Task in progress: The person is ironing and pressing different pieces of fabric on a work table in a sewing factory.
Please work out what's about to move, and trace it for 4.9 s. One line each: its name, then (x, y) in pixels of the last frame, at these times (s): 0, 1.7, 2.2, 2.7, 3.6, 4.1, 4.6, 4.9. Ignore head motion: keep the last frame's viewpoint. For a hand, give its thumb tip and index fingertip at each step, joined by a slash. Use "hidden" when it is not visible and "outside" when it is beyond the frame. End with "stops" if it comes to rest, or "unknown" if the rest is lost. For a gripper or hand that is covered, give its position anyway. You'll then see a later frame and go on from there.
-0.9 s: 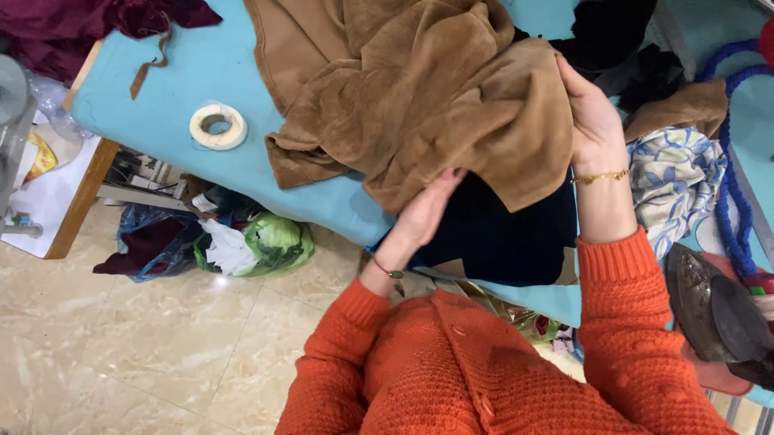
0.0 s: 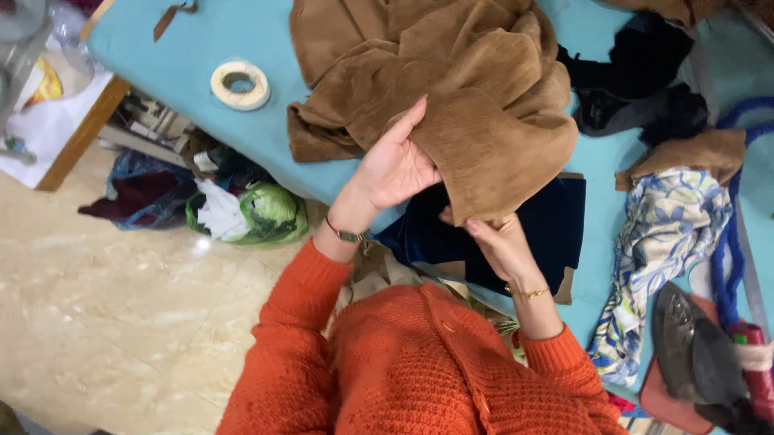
large brown velvet fabric: (435, 97) (409, 85) (448, 66) (482, 50) (496, 48) (489, 36) (543, 80) (520, 76)
left hand: (419, 95)/(466, 122) (297, 132)/(288, 129) (416, 142)/(422, 127) (354, 86)/(330, 49) (379, 141)/(377, 145) (383, 124)/(381, 98) (426, 130)/(424, 86) (398, 80)/(423, 31)
right hand: (462, 226)/(458, 206) (490, 68)/(469, 69) unknown

